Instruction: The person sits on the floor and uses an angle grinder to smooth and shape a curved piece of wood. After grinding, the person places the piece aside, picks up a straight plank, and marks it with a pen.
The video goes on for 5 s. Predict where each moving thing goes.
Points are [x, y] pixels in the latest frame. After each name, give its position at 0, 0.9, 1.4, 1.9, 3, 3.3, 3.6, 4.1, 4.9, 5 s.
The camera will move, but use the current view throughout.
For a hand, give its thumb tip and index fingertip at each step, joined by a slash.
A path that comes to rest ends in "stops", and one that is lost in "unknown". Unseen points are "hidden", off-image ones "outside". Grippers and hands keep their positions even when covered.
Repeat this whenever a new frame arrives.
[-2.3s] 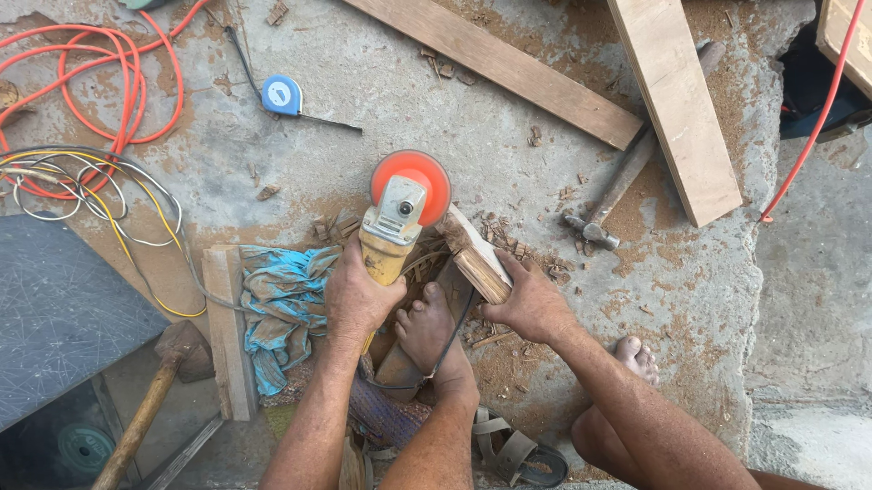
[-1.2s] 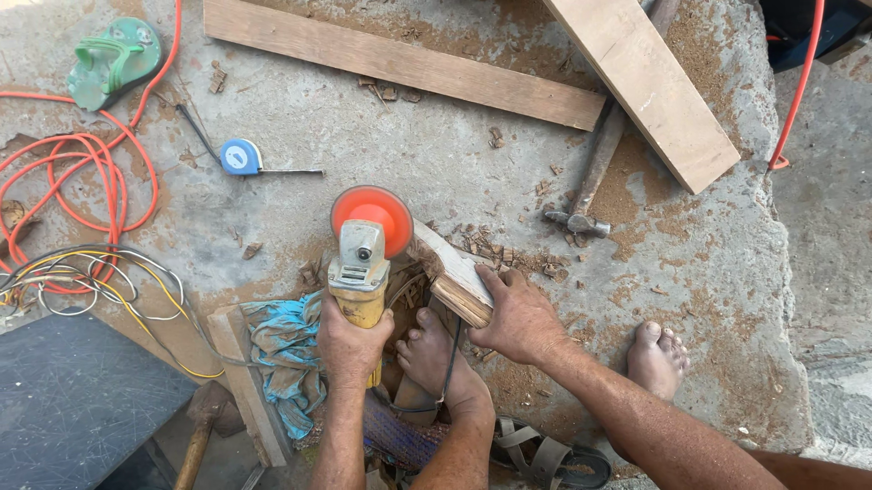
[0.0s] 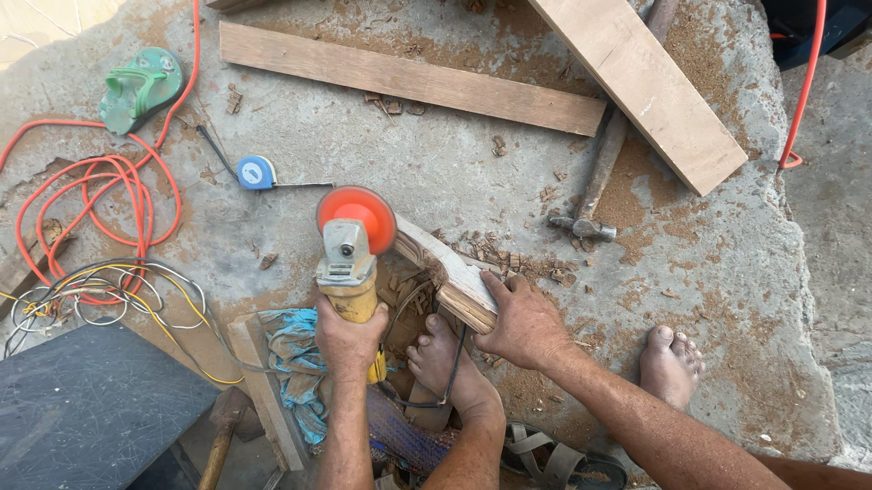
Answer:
yellow angle grinder with orange disc: [349, 269] [374, 286] [357, 276] [364, 273] [379, 293] [384, 288] [372, 282] [385, 289] stops
left hand: [385, 307]/[331, 283] [401, 322]/[348, 292] [393, 316]/[343, 290] [397, 313]/[340, 280] [406, 342]/[372, 303] [406, 340]/[372, 302] [397, 329]/[356, 299] [407, 339]/[372, 305] stops

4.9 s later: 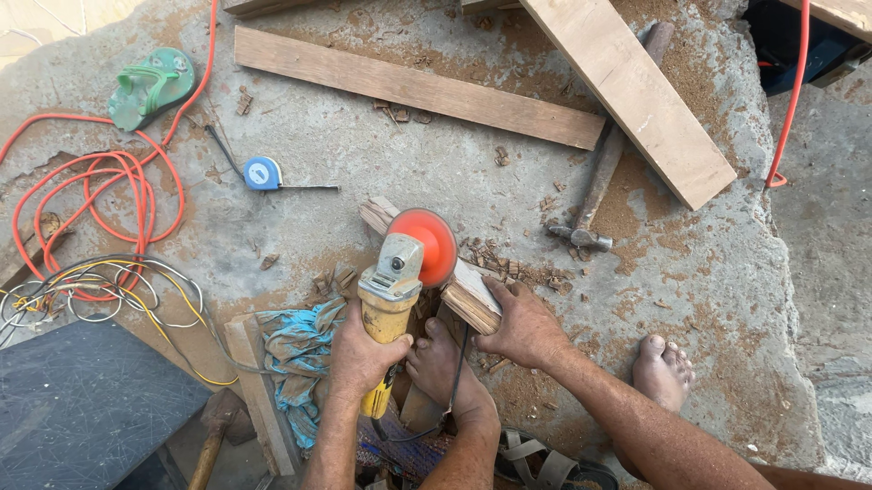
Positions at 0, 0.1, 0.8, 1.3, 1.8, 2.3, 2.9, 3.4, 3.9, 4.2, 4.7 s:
yellow angle grinder with orange disc: [392, 286] [390, 286] [392, 286] [389, 279] [398, 288] [394, 285] [390, 286] [404, 286] [414, 288] [416, 280] [419, 283]
curved piece of wood: [461, 276] [461, 276] [462, 276] [456, 271] [465, 277] [459, 272] [461, 272] [470, 275] [476, 280] [475, 276] [488, 277]
left hand: [409, 339]/[378, 302] [407, 337]/[374, 300] [411, 341]/[381, 300] [407, 328]/[365, 288] [416, 340]/[381, 306] [414, 332]/[364, 285] [414, 332]/[369, 292] [422, 335]/[380, 299] [427, 339]/[390, 304] [425, 328]/[381, 285] [431, 331]/[390, 285]
right hand: [482, 346]/[494, 279] [482, 348]/[494, 280] [483, 346]/[492, 278] [485, 346]/[495, 280] [486, 346]/[497, 278] [488, 344]/[498, 278] [492, 345]/[501, 279] [492, 343]/[505, 275] [495, 343]/[504, 273] [497, 341]/[504, 272] [503, 336]/[518, 273]

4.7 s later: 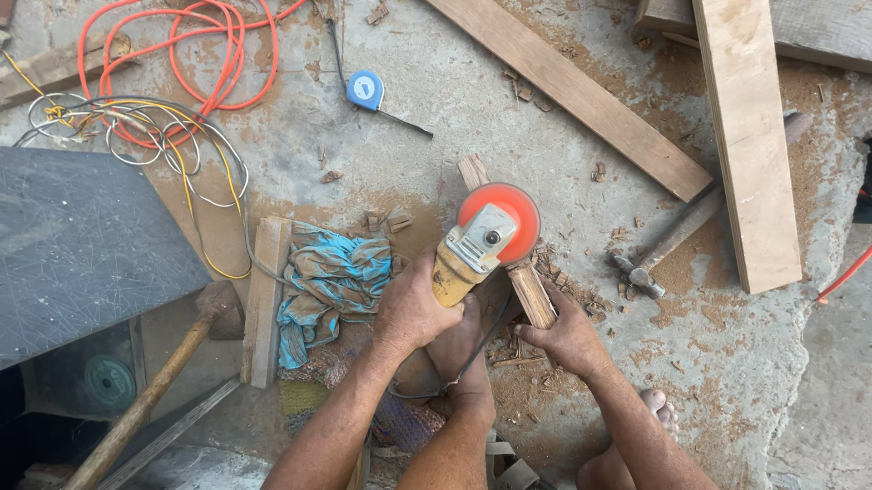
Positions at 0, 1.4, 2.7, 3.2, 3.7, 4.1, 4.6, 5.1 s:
yellow angle grinder with orange disc: [469, 253] [461, 235] [475, 241] [478, 228] [481, 228] stops
curved piece of wood: [523, 274] [534, 255] [539, 259] [539, 254] stops
left hand: [462, 303]/[438, 244] [459, 290]/[429, 228] [459, 291]/[439, 231] [465, 277]/[442, 220] stops
right hand: [520, 334]/[549, 282] [547, 321]/[549, 292] [548, 328]/[567, 283] [555, 328]/[571, 283] [557, 329]/[570, 281] [553, 327]/[571, 280] stops

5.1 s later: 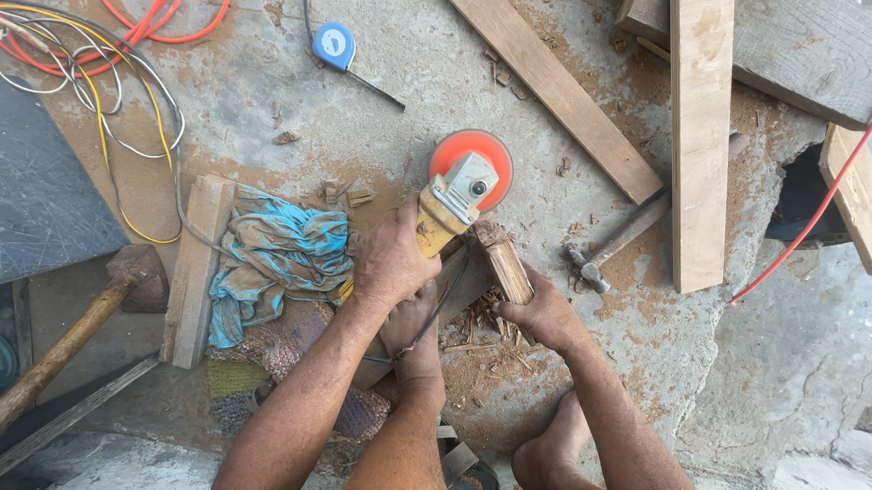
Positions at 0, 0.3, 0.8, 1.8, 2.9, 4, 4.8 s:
yellow angle grinder with orange disc: [450, 206] [446, 205] [352, 207] [421, 222] [410, 189] [407, 216] [391, 179]
left hand: [431, 255]/[411, 194] [430, 253]/[412, 197] [383, 257]/[335, 213] [411, 275]/[388, 217] [403, 245]/[375, 184] [407, 266]/[382, 202] [396, 236]/[367, 181]
right hand: [501, 312]/[520, 264] [499, 310]/[521, 258] [492, 317]/[527, 256] [494, 334]/[524, 278] stops

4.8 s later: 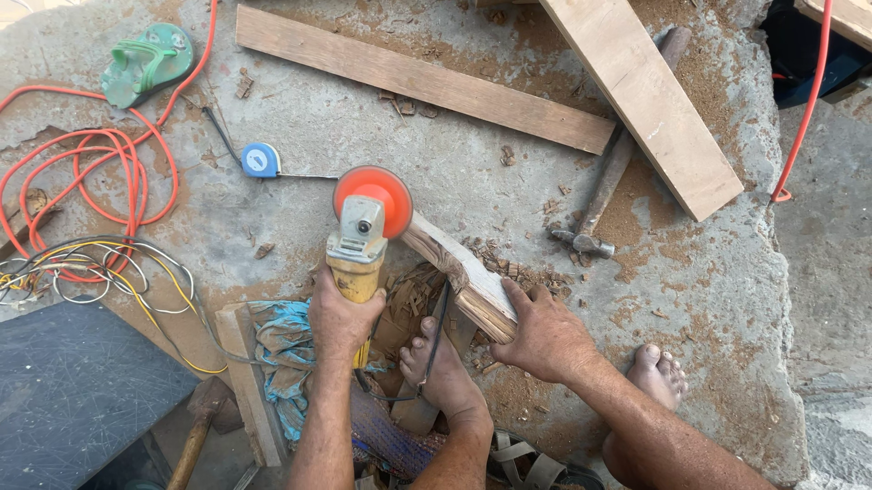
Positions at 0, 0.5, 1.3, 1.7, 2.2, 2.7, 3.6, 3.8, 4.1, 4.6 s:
yellow angle grinder with orange disc: [358, 249] [369, 259] [305, 286] [327, 283] [323, 282] [347, 277] [354, 285] [355, 284] [361, 287] [359, 294]
left hand: [384, 294]/[340, 261] [387, 305]/[343, 266] [349, 317]/[300, 295] [365, 320]/[318, 296] [364, 315]/[314, 294] [378, 319]/[335, 292] [378, 332]/[344, 300] [377, 334]/[348, 302] [380, 337]/[349, 301] [378, 346]/[347, 309]
right hand: [498, 355]/[512, 285] [500, 355]/[514, 286] [502, 358]/[506, 281] [505, 360]/[513, 283] [506, 362]/[512, 284] [506, 356]/[516, 285] [506, 353]/[515, 283] [509, 354]/[518, 286] stops

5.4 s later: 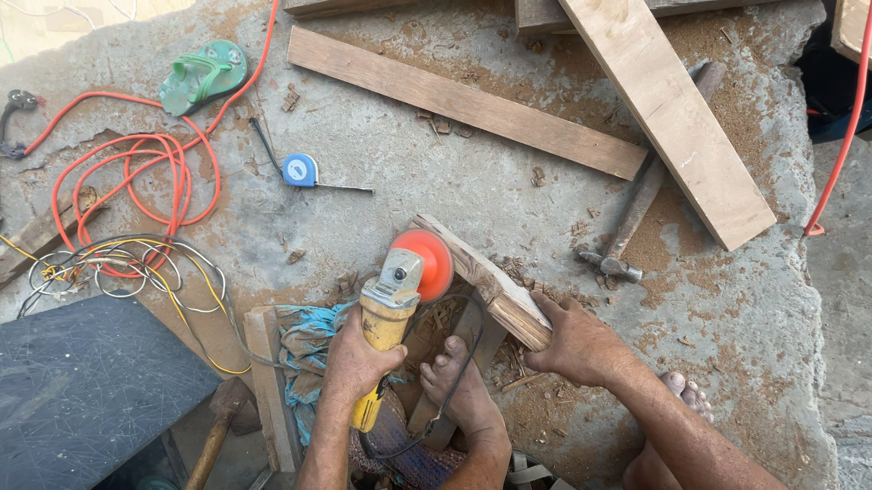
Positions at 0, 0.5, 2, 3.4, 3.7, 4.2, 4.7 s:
yellow angle grinder with orange disc: [391, 298] [402, 290] [410, 284] [324, 302] [321, 304] [317, 322] [312, 326]
left hand: [402, 352]/[371, 308] [409, 345]/[378, 300] [424, 335]/[390, 295] [365, 334]/[323, 310] [365, 338]/[322, 315] [358, 354]/[318, 326] [355, 358]/[318, 331]
right hand: [533, 364]/[542, 296] [531, 363]/[544, 294] [534, 362]/[544, 295] [525, 364]/[525, 292] [518, 356]/[541, 277] [519, 343]/[548, 283] [520, 342]/[548, 285]

